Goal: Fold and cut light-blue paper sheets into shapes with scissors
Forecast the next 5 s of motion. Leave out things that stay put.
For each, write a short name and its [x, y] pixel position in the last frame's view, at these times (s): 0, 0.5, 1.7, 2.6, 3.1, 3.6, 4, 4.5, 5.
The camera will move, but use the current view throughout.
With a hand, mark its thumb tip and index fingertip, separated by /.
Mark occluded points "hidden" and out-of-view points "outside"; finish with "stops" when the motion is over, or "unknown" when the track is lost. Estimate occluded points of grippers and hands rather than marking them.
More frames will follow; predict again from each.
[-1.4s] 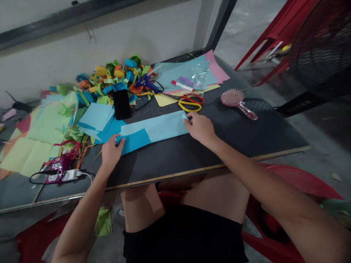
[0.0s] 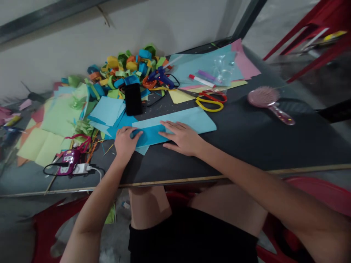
left hand: [140, 131]/[136, 129] [139, 149]/[140, 145] [142, 151]/[144, 146] [142, 150]/[145, 144] [141, 149]/[145, 143] [140, 150]/[143, 143] [140, 148]/[143, 143] stops
right hand: [164, 145]/[158, 133] [165, 143]/[158, 133] [167, 147]/[161, 138] [167, 149]/[160, 133] [168, 147]/[161, 134] [169, 146]/[160, 135] [168, 146]/[160, 134] [169, 142]/[160, 133] [170, 139]/[162, 128]

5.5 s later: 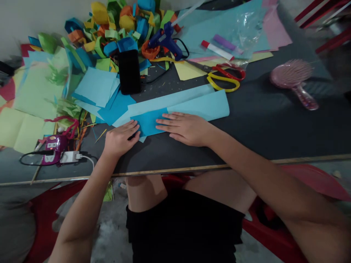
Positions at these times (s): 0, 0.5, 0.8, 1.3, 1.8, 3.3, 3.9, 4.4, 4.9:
left hand: [138, 133]/[141, 127] [139, 134]/[141, 127] [140, 135]/[141, 128] [140, 136]/[140, 127] [139, 135]/[140, 128] [140, 135]/[149, 128] [140, 135]/[149, 128] [140, 137]/[150, 129] [147, 134]/[153, 124]
right hand: [170, 135]/[154, 127] [172, 137]/[158, 128] [172, 130]/[159, 120] [196, 115]/[186, 103] [199, 114]/[191, 99] [166, 134]/[162, 110] [192, 113]/[182, 99] [201, 110]/[191, 95] [167, 137]/[155, 123]

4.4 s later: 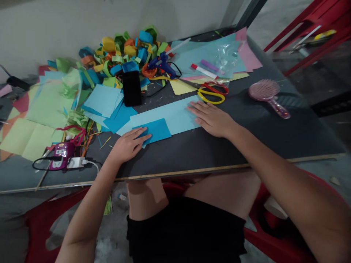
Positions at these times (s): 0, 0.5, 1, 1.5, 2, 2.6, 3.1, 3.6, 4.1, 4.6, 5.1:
darker blue paper rectangle: [151, 131] [153, 129] [187, 118] [182, 121] [183, 119] [183, 117] [183, 117] [182, 119] [172, 123] [51, 92] [104, 109]
left hand: [142, 143]/[151, 136] [148, 140]/[153, 132] [150, 143]/[150, 128] [154, 128]/[155, 117] [165, 130]/[166, 120] [164, 131]/[166, 118] [164, 131]/[167, 118] [165, 131]/[166, 119] [161, 140]/[162, 138] [72, 114]/[68, 113] [150, 131]/[145, 117]
right hand: [195, 119]/[186, 107] [166, 143]/[156, 131] [201, 132]/[190, 120] [194, 133]/[182, 124] [198, 128]/[187, 121] [197, 128]/[188, 122] [196, 122]/[188, 116] [194, 124]/[189, 111] stops

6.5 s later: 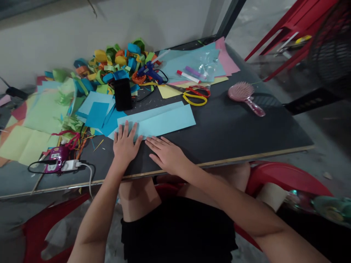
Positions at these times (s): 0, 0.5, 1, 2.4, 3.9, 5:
long light-blue paper sheet: [155, 121] [155, 122] [155, 123] [155, 119] [150, 130] [162, 134]
left hand: [141, 137]/[135, 124] [141, 137]/[135, 124] [148, 153]/[149, 140] [135, 139]/[135, 140] [130, 159]/[136, 157] [145, 127]/[140, 125]
right hand: [150, 154]/[143, 142] [182, 144]/[173, 132] [195, 140]/[189, 127] [146, 136]/[144, 137] [208, 104]/[206, 103] [158, 121]/[155, 124]

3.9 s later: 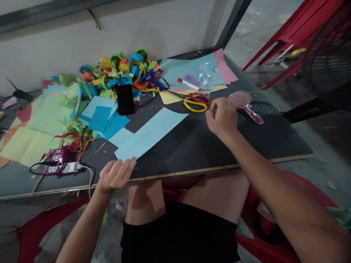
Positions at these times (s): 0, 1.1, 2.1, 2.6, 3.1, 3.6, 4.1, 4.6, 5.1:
long light-blue paper sheet: [151, 134] [163, 138] [158, 137] [154, 138] [154, 137] [152, 136] [153, 139] [150, 143] [150, 137]
left hand: [131, 162]/[138, 160] [147, 131]/[141, 129] [150, 126]/[148, 127] [147, 131]/[148, 128] [143, 130]/[143, 126] [138, 129]/[139, 126] [138, 132]/[139, 128] [141, 134]/[142, 131] [139, 132]/[140, 129]
right hand: [209, 110]/[206, 109] [160, 126]/[157, 128] [158, 122]/[156, 123] [165, 124]/[165, 124] [176, 117]/[175, 118] [186, 111]/[189, 111] [176, 116]/[175, 116] [158, 126]/[156, 127] [171, 117]/[170, 117]

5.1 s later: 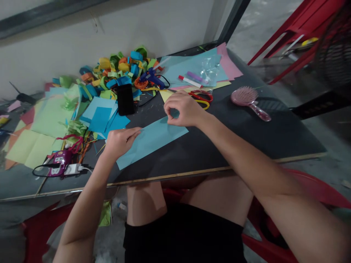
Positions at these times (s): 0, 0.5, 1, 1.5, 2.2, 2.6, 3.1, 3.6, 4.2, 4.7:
long light-blue paper sheet: [151, 138] [146, 126] [115, 108] [138, 133] [141, 124] [142, 123] [145, 123] [146, 126] [154, 118] [158, 98]
left hand: [139, 133]/[141, 129] [127, 123]/[126, 124] [129, 125]/[131, 127] [152, 141]/[155, 133] [154, 129]/[156, 125] [154, 130]/[158, 125] [153, 132]/[158, 126] [156, 131]/[158, 130] [154, 129]/[154, 124] [119, 107]/[116, 102]
right hand: [171, 117]/[171, 117] [182, 105]/[181, 105] [147, 138]/[141, 134] [163, 131]/[161, 133] [165, 124]/[162, 126] [165, 124]/[164, 127] [191, 104]/[189, 104] [184, 99]/[187, 110] [180, 108]/[181, 107] [192, 92]/[190, 90]

